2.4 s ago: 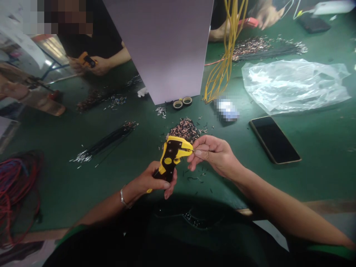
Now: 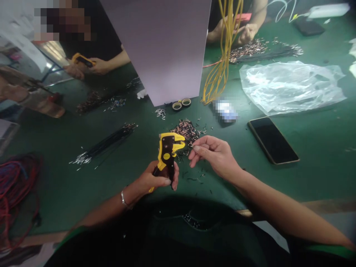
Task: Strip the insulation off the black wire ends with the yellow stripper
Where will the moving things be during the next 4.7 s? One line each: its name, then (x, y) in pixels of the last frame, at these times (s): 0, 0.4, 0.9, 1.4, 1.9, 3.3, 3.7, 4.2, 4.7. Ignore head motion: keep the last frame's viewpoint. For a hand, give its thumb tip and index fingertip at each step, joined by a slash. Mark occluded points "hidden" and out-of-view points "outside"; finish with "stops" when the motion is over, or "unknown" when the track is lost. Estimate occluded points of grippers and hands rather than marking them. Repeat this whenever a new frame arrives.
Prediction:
yellow and black wire stripper: (166, 156) (168, 157) (170, 158) (170, 157) (172, 159) (174, 162) stops
short black wire piece: (196, 146) (195, 146) (194, 147) (193, 151) (188, 157) (185, 163) stops
left hand: (172, 184)/(179, 171) (173, 185)/(180, 169) (175, 187)/(181, 172) (175, 187)/(181, 172) (177, 189)/(183, 174) (181, 185)/(181, 179) (180, 187)/(180, 181) (180, 185)/(179, 180) (179, 181)/(175, 178)
right hand: (194, 147)/(196, 148) (193, 147)/(195, 148) (193, 147)/(195, 150) (191, 151)/(193, 153) (188, 160)/(188, 161) (185, 165)/(184, 170) (185, 166)/(184, 170) (186, 165)/(184, 168) (186, 164)/(184, 167)

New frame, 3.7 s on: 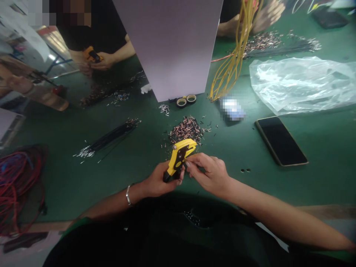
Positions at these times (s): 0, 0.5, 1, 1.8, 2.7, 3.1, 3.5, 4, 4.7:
yellow and black wire stripper: (177, 159) (177, 159) (177, 159) (166, 151) (166, 154) (163, 151) (163, 148) (171, 167) (172, 175)
short black wire piece: (188, 161) (188, 162) (188, 161) (188, 142) hidden hidden hidden hidden hidden
left hand: (182, 184)/(183, 178) (182, 182)/(181, 177) (181, 178)/(177, 175) (174, 172)/(176, 162) (173, 177)/(177, 167) (172, 178)/(174, 163) (176, 175)/(172, 163) (181, 187)/(181, 171) (181, 189)/(181, 181)
right hand: (189, 163)/(187, 168) (189, 163)/(187, 166) (189, 162)/(187, 165) (186, 142)/(188, 145) (169, 116)/(171, 118) (181, 163)/(179, 158) (171, 173)/(170, 156) (127, 145)/(128, 146) (120, 146)/(122, 147)

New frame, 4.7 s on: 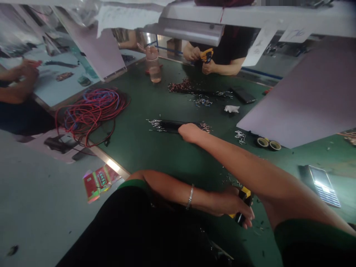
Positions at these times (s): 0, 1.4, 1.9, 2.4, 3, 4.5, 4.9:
yellow and black wire stripper: (244, 200) (262, 180) (264, 177) (262, 176) (263, 177) (260, 179) (257, 178)
long black wire: (181, 131) outside outside outside outside outside outside
left hand: (257, 224)/(251, 213) (255, 212)/(267, 201) (257, 209)/(269, 200) (257, 206)/(268, 198) (257, 208)/(268, 199) (261, 212)/(266, 200) (260, 209)/(261, 199)
right hand: (186, 134)/(183, 135) outside (346, 201)/(346, 201) (346, 200)/(343, 200) (339, 207)/(336, 207) (328, 233)/(328, 226) (325, 234)/(323, 225)

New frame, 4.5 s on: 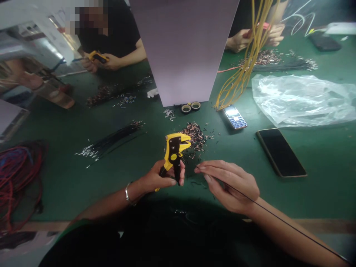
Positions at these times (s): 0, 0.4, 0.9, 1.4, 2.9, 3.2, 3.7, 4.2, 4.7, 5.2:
yellow and black wire stripper: (173, 156) (173, 156) (173, 158) (172, 156) (173, 162) (173, 163) (171, 161) (171, 161) (169, 157) (166, 153)
long black wire: (261, 207) (260, 212) (258, 216) (258, 218) (223, 151) (221, 152) (217, 152) (215, 150) (216, 149) (216, 145)
left hand: (179, 184)/(184, 169) (181, 181)/(183, 170) (182, 179)/(180, 172) (181, 175)/(176, 173) (179, 194)/(184, 183) (179, 194)/(184, 184) (179, 190)/(180, 184) (180, 185)/(176, 182) (179, 181)/(178, 176) (177, 181)/(179, 169)
right hand: (208, 174)/(198, 173) (207, 176)/(195, 174) (206, 180)/(194, 178) (206, 181)/(193, 178) (216, 144)/(214, 143) (214, 144)/(212, 144) (212, 146)/(211, 146) (212, 146)/(210, 145) (213, 143)/(212, 143) (215, 141)/(214, 140)

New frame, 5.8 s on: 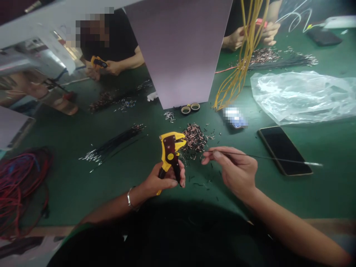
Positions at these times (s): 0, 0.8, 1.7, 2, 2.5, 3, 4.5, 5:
yellow and black wire stripper: (170, 156) (174, 160) (174, 161) (174, 162) (173, 160) (174, 157) (174, 161) (173, 162)
long black wire: (259, 157) (256, 206) (252, 208) (249, 210) (250, 207) (246, 195) (258, 183) (259, 186)
left hand: (179, 185)/(183, 168) (184, 187)/(185, 175) (185, 185)/(184, 179) (186, 184)/(181, 180) (185, 181)/(178, 179) (184, 185)/(184, 174) (181, 192)/(186, 172) (182, 191)/(187, 174)
right hand: (214, 152)/(211, 150) (203, 174)/(193, 168) (202, 177)/(190, 172) (200, 176)/(190, 174) (200, 175)/(189, 173) (202, 172)/(191, 170) (209, 168)/(201, 164) (208, 170)/(199, 169)

